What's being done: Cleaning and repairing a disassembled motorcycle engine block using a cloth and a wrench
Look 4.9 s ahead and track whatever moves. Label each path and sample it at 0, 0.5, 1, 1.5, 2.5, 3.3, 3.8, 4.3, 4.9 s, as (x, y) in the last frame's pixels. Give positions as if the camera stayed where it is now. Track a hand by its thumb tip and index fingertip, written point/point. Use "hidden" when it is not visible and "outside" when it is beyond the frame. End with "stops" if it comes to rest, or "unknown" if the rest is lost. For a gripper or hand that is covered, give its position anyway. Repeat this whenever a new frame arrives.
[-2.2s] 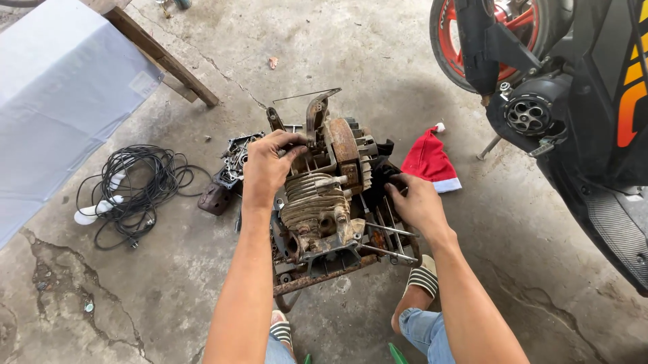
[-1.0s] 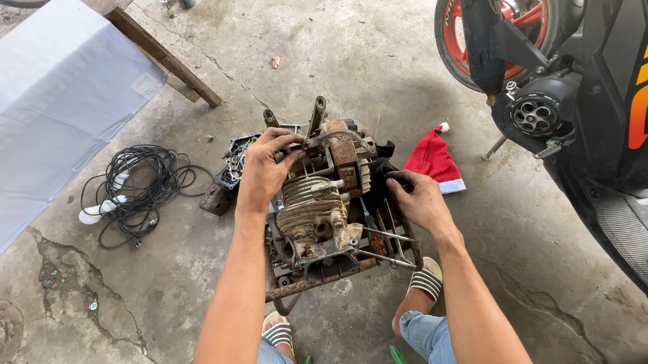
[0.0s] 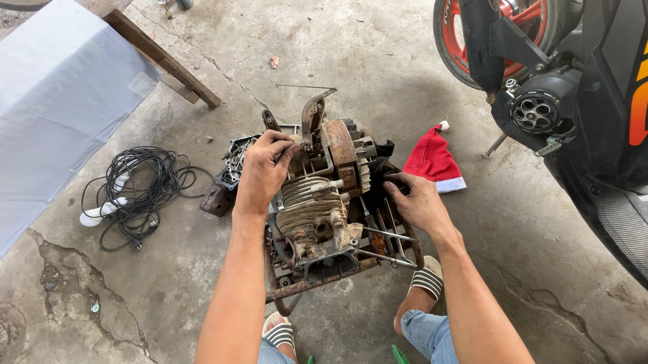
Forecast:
right hand: (387, 187)/(385, 181) (388, 189)/(385, 182) (387, 191)/(384, 184) (386, 192)/(384, 185) (385, 195)/(383, 190) (386, 200)/(387, 192) (385, 201)/(389, 195) (393, 178)/(385, 169) (324, 145)/(324, 140)

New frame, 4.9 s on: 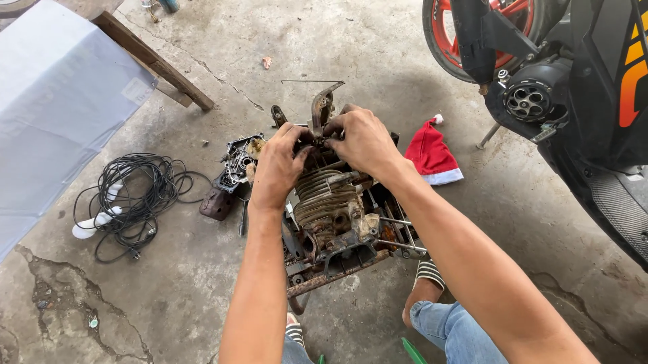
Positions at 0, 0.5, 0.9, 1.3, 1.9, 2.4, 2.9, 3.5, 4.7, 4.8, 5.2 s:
small metal bolt: (316, 143) (319, 139) (318, 139) (304, 142) (286, 174) (317, 199) (343, 196) (344, 188) (321, 197) (322, 194) (333, 190)
left hand: (312, 147)/(313, 135) (313, 136)/(308, 138) (312, 141)/(312, 143) (299, 139)/(304, 138) (290, 176)/(297, 176) (316, 204)/(318, 198) (336, 200)/(341, 195) (341, 199)/(343, 191) (330, 200)/(325, 194) (329, 197)/(329, 195) (324, 193)/(323, 193)
right hand: (328, 141)/(327, 136) (333, 144)/(327, 140) (333, 141)/(329, 139) (333, 144)/(331, 143) (336, 139)/(337, 133) (356, 202)/(356, 191) (352, 204)/(352, 196) (354, 195)/(354, 180) (315, 206)/(315, 199) (323, 205)/(325, 198) (343, 191)/(344, 182)

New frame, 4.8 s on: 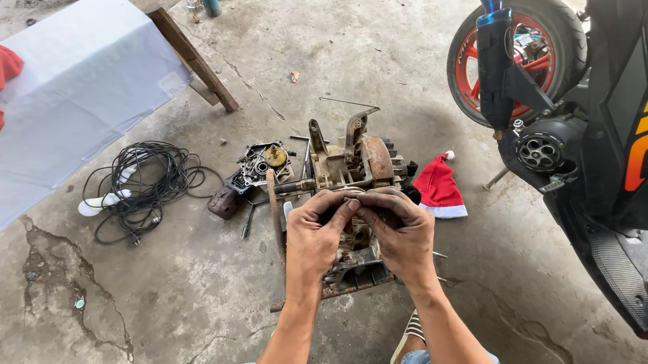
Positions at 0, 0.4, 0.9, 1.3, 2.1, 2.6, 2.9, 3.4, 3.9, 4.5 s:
black cloth rag: (411, 202) (411, 202) (411, 202) (411, 202) (405, 192) (430, 182) (461, 169) (366, 240) (379, 212) (367, 218)
small metal bolt: (354, 198) (364, 196) (357, 191) (356, 196) (342, 184) (332, 182) (340, 187) (353, 193) (368, 199) hidden
left hand: (362, 202)/(362, 200) (357, 198)/(355, 198) (356, 191)/(362, 187) (354, 197)/(356, 193) (337, 190)/(340, 178) (330, 188)/(333, 178) (336, 193)/(342, 178) (366, 211)/(377, 206) (364, 202)/(375, 197) (365, 210)/(373, 196)
right hand: (353, 209)/(356, 203) (372, 199)/(374, 191) (357, 203)/(354, 197) (359, 197)/(356, 191) (401, 205)/(407, 183) (471, 157)/(462, 158) (505, 165)/(491, 166) (362, 213)/(362, 190) (408, 174)/(395, 191) (379, 189)/(370, 196)

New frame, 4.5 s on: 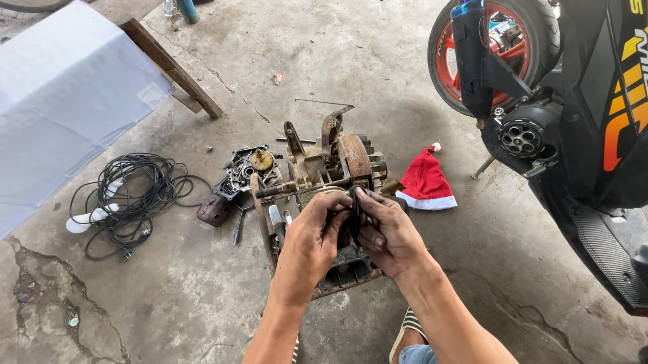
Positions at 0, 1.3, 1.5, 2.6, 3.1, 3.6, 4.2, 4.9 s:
black cloth rag: (354, 220) (363, 196) (365, 208) (363, 202) (360, 212) (350, 206) (355, 207) (360, 219)
left hand: (348, 214)/(353, 199) (333, 198)/(332, 185) (345, 207)/(336, 192) (346, 206)/(346, 203) (352, 212)/(361, 206) (341, 203)/(346, 201) (344, 205)/(350, 205) (356, 212)/(361, 205)
right hand: (362, 191)/(355, 199) (360, 203)/(358, 191) (348, 214)/(343, 191) (353, 211)/(357, 180) (365, 197)/(372, 185) (341, 203)/(348, 203) (355, 209)/(348, 200) (357, 183)/(347, 215)

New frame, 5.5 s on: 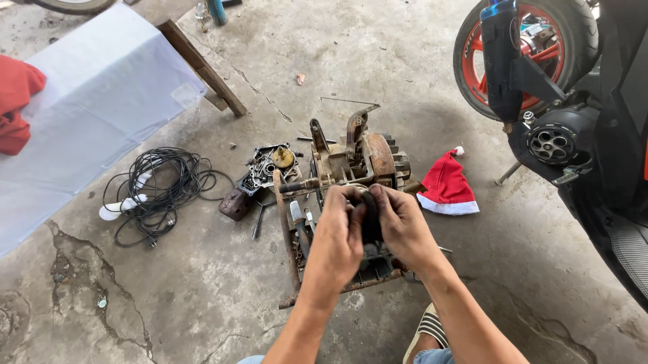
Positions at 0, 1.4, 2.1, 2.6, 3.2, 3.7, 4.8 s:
black cloth rag: (370, 217) (359, 200) (361, 213) (389, 196) (363, 207) (386, 191) (366, 200)
left hand: (363, 206)/(366, 198) (338, 196)/(347, 191) (343, 191)/(352, 220) (338, 183)/(349, 205) (357, 204)/(359, 204) (336, 194)/(342, 192) (368, 213)/(353, 199)
right hand: (371, 182)/(368, 220) (354, 212)/(353, 195) (358, 211)/(356, 207) (387, 193)/(389, 177) (364, 204)/(367, 202) (389, 178)/(376, 169) (361, 197)/(351, 200)

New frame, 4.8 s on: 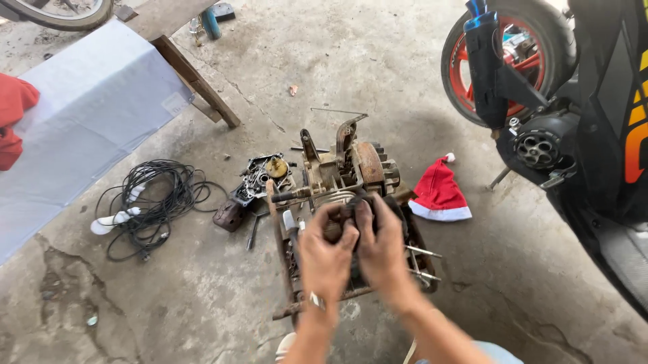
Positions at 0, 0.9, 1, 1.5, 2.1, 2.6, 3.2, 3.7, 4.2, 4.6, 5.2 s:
black cloth rag: (362, 210) (405, 198) (405, 199) (439, 193) (365, 210) (372, 222) (387, 210) (365, 229) (382, 222) (434, 200) (399, 228)
small metal bolt: hidden (306, 202) (308, 199) (329, 207) (353, 196) (360, 210) (358, 203) (334, 202) (312, 201) (295, 200) (288, 192)
left hand: (364, 222)/(350, 209) (301, 202)/(307, 190) (299, 202)/(309, 196) (322, 204)/(330, 186) (357, 201)/(363, 201) (367, 218)/(365, 218) (358, 211)/(360, 205) (362, 230)/(360, 219) (364, 222)/(364, 210) (290, 198)/(303, 202) (283, 193)/(293, 206)
right hand: (357, 207)/(348, 210) (432, 166)/(416, 170) (430, 168)/(414, 175) (473, 168)/(476, 159) (369, 213)/(365, 196) (369, 216)/(365, 216) (399, 201)/(413, 181) (359, 236)/(360, 220) (388, 211)/(387, 203) (520, 167)/(503, 165) (404, 221)/(405, 210)

